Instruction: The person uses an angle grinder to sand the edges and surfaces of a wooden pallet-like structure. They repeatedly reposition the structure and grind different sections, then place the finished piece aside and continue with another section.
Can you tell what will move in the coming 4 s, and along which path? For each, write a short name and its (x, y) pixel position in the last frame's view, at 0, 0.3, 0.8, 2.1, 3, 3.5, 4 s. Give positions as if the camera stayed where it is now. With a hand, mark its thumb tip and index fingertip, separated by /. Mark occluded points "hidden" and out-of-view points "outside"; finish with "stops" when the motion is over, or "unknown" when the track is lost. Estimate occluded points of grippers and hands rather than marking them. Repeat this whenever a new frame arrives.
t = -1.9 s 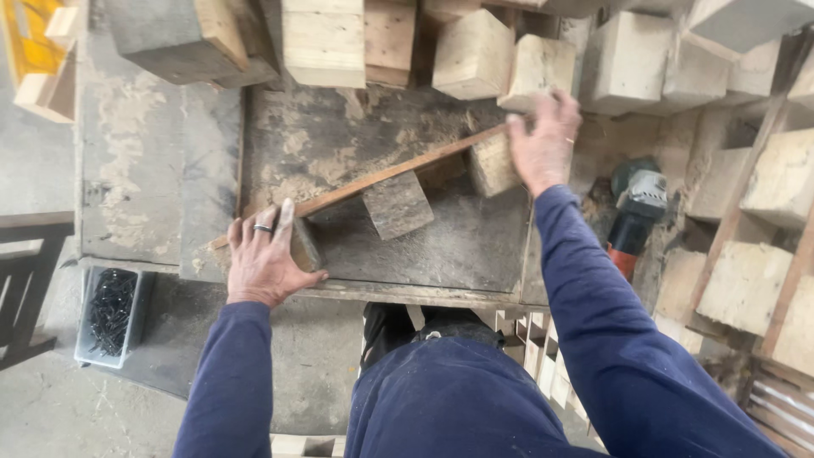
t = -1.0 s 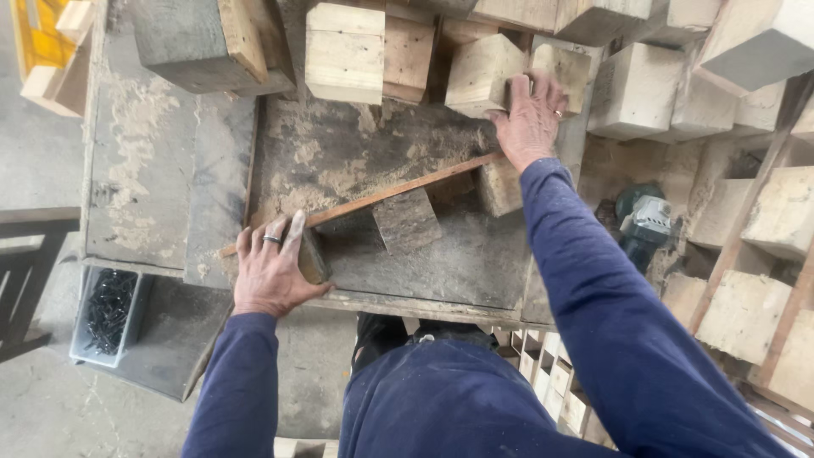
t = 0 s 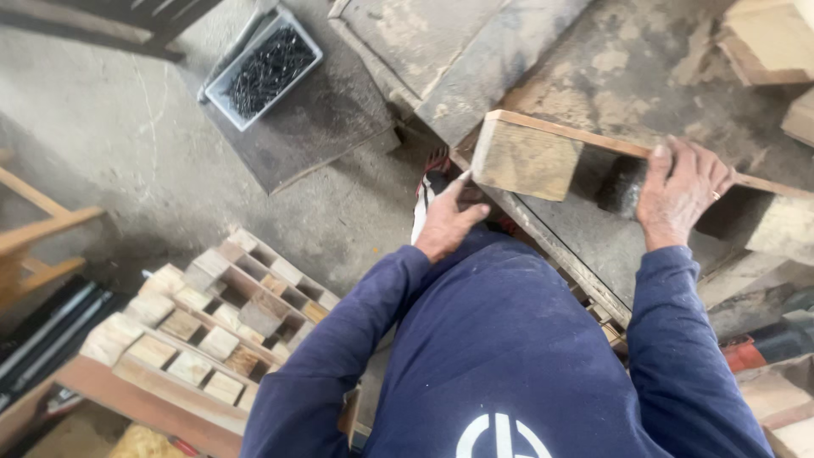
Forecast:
wooden slat with three attached blocks: (655, 182) (650, 180) (654, 173) (684, 182) (687, 157) (686, 160) (659, 178)
left hand: (483, 210)/(471, 175) (469, 192)/(458, 167) (492, 177)/(482, 150) (531, 112)/(524, 105) (546, 75)/(537, 70) (521, 105)/(513, 101) (521, 107)/(510, 108)
right hand: (663, 152)/(667, 149) (657, 153)/(663, 149) (634, 163)/(658, 159) (650, 168)/(669, 161) (655, 139)/(660, 134) (646, 144)/(651, 136) (614, 156)/(630, 150)

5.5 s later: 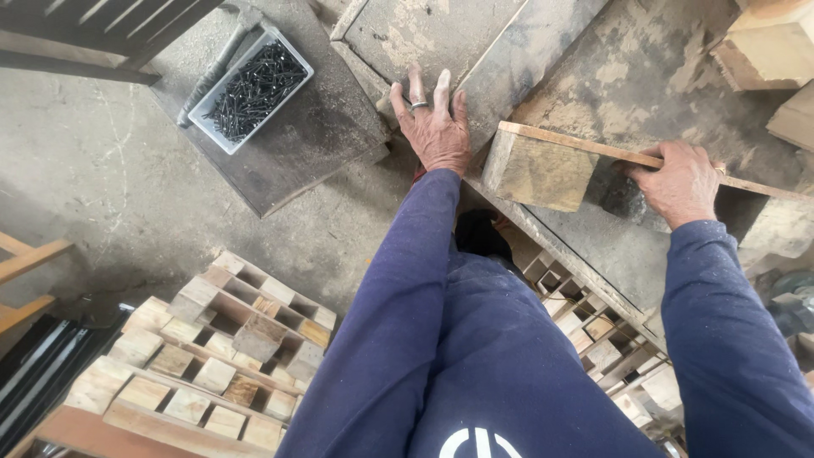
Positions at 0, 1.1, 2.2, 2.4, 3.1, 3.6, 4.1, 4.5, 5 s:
wooden slat with three attached blocks: (655, 183) (657, 183) (674, 189) stops
angle grinder with orange handle: (791, 316) (791, 316) (791, 316) (770, 317) (789, 318) (792, 234) (724, 178) (643, 211) (568, 208)
left hand: (462, 92)/(448, 74) (587, 131)/(554, 112) (577, 113)/(550, 87) (573, 117)/(543, 80) (688, 332)/(666, 290) (683, 342)/(744, 291) (623, 284)/(683, 234) (632, 276)/(594, 208) (599, 229)/(591, 225)
right hand: (623, 166)/(647, 162) (610, 164)/(643, 155) (772, 284)/outside (729, 316)/(765, 330) (742, 345)/(749, 324) (730, 274)/(725, 245) (672, 215)/(664, 202) (607, 279)/(625, 236) (557, 279)/(574, 240)

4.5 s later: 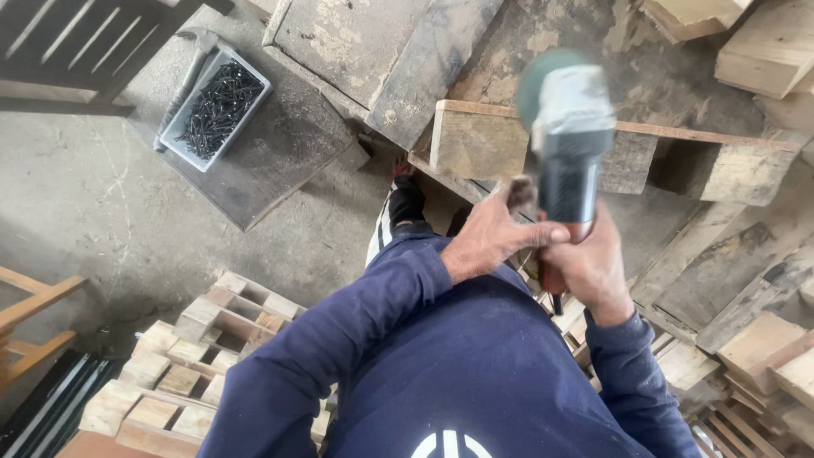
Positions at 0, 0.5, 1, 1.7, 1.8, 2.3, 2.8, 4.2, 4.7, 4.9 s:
angle grinder with orange handle: (567, 172) (494, 179) (512, 183) (552, 190) (559, 191) (580, 190) (486, 182) (511, 214) (499, 229) (491, 207)
left hand: (561, 237)/(530, 178) (524, 195)/(524, 193) (544, 202)/(542, 200) (585, 213)/(577, 208) (592, 214)/(583, 208) (611, 213)/(602, 208) (522, 198)/(520, 196) (548, 218)/(541, 210) (536, 233)/(531, 223) (525, 218)/(525, 215)
right hand: (543, 245)/(559, 200) (492, 251)/(510, 211) (514, 258)/(526, 218) (548, 263)/(563, 225) (555, 263)/(569, 226) (565, 258)/(583, 223) (500, 260)/(509, 200) (528, 287)/(529, 223) (521, 297)/(521, 229) (520, 283)/(518, 221)

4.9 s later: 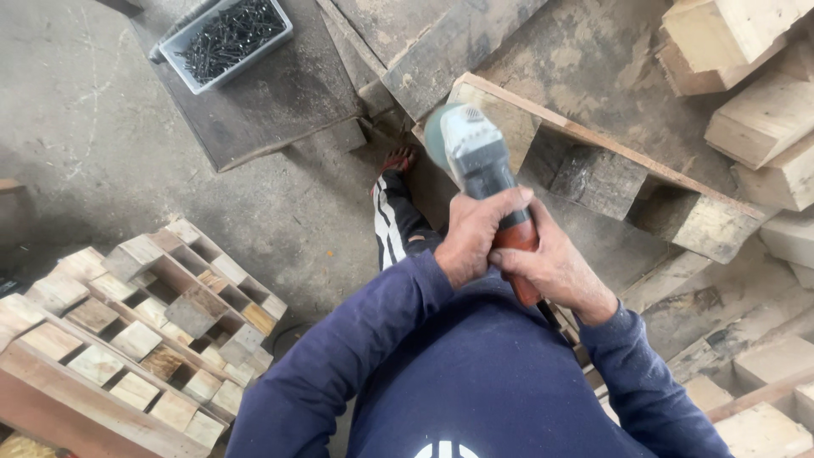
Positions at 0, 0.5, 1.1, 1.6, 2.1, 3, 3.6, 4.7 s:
angle grinder with orange handle: (487, 182) (501, 215) (493, 194) (500, 211) (542, 221) (509, 221) (531, 237) (545, 238)
left hand: (519, 195)/(518, 199) (534, 218)/(530, 216) (527, 203)/(523, 198) (533, 214)/(529, 207) (576, 238)/(571, 228) (543, 241)/(534, 227) (567, 258)/(558, 244) (578, 260)/(566, 246)
right hand: (499, 259)/(509, 205) (513, 283)/(518, 219) (516, 266)/(515, 201) (521, 279)/(520, 208) (549, 289)/(563, 225) (517, 290)/(536, 219) (536, 302)/(559, 237) (543, 302)/(570, 239)

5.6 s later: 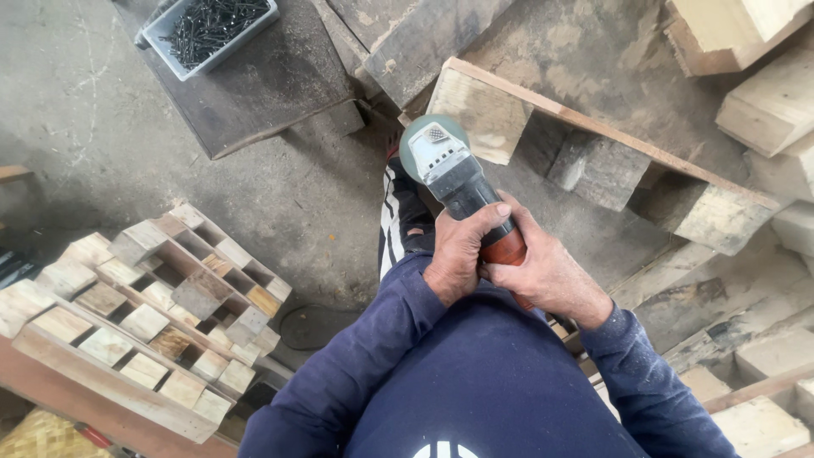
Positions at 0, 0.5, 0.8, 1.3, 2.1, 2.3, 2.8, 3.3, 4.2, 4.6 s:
angle grinder with orange handle: (466, 196) (479, 148) (465, 166) (456, 205) (489, 179) (482, 208) (507, 165) (532, 179) (558, 186) (526, 159)
left hand: (501, 208)/(495, 197) (514, 159)/(514, 158) (502, 180)/(494, 169) (494, 218)/(483, 205) (525, 197)/(521, 187) (519, 222)/(512, 210) (543, 187)/(540, 179) (567, 209)/(559, 196) (590, 213)/(583, 201) (561, 188)/(552, 180)
right hand: (489, 272)/(502, 193) (499, 228)/(509, 164) (487, 244)/(491, 178) (478, 281)/(485, 203) (501, 257)/(510, 190) (495, 284)/(509, 206) (515, 246)/(539, 172) (523, 255)/(559, 187) (540, 259)/(585, 196) (520, 240)/(557, 169)

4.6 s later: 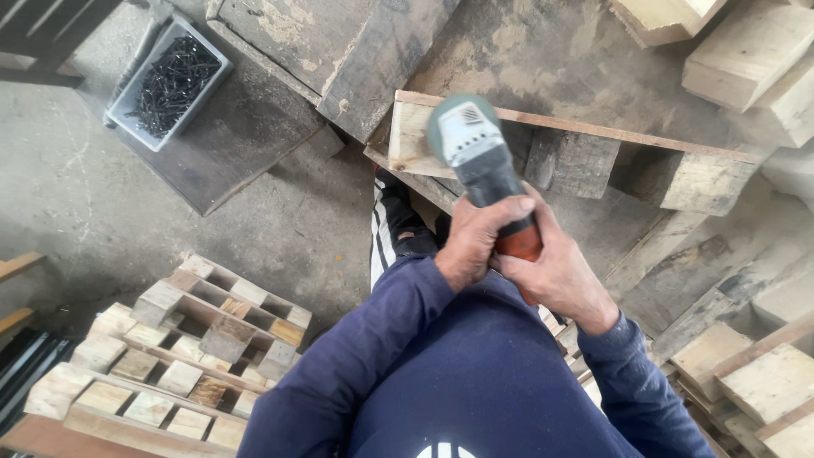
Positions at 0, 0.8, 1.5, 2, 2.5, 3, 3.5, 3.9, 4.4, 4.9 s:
angle grinder with orange handle: (487, 178) (526, 186) (580, 196) (613, 198) (641, 208) (635, 207) (522, 197) (505, 206) (510, 223) (513, 237)
left hand: (526, 203)/(518, 191) (564, 211)/(557, 199) (618, 219)/(606, 206) (652, 221)/(637, 208) (675, 231)/(659, 219) (667, 231)/(654, 225) (558, 222)/(551, 209) (541, 236)/(534, 225) (548, 246)/(539, 232) (552, 255)/(540, 242)
right hand: (497, 259)/(520, 181) (533, 265)/(561, 194) (582, 269)/(605, 203) (617, 271)/(635, 209) (636, 278)/(656, 217) (615, 268)/(636, 233) (526, 277)/(544, 211) (512, 287)/(530, 222) (510, 299)/(527, 242) (511, 309)/(530, 248)

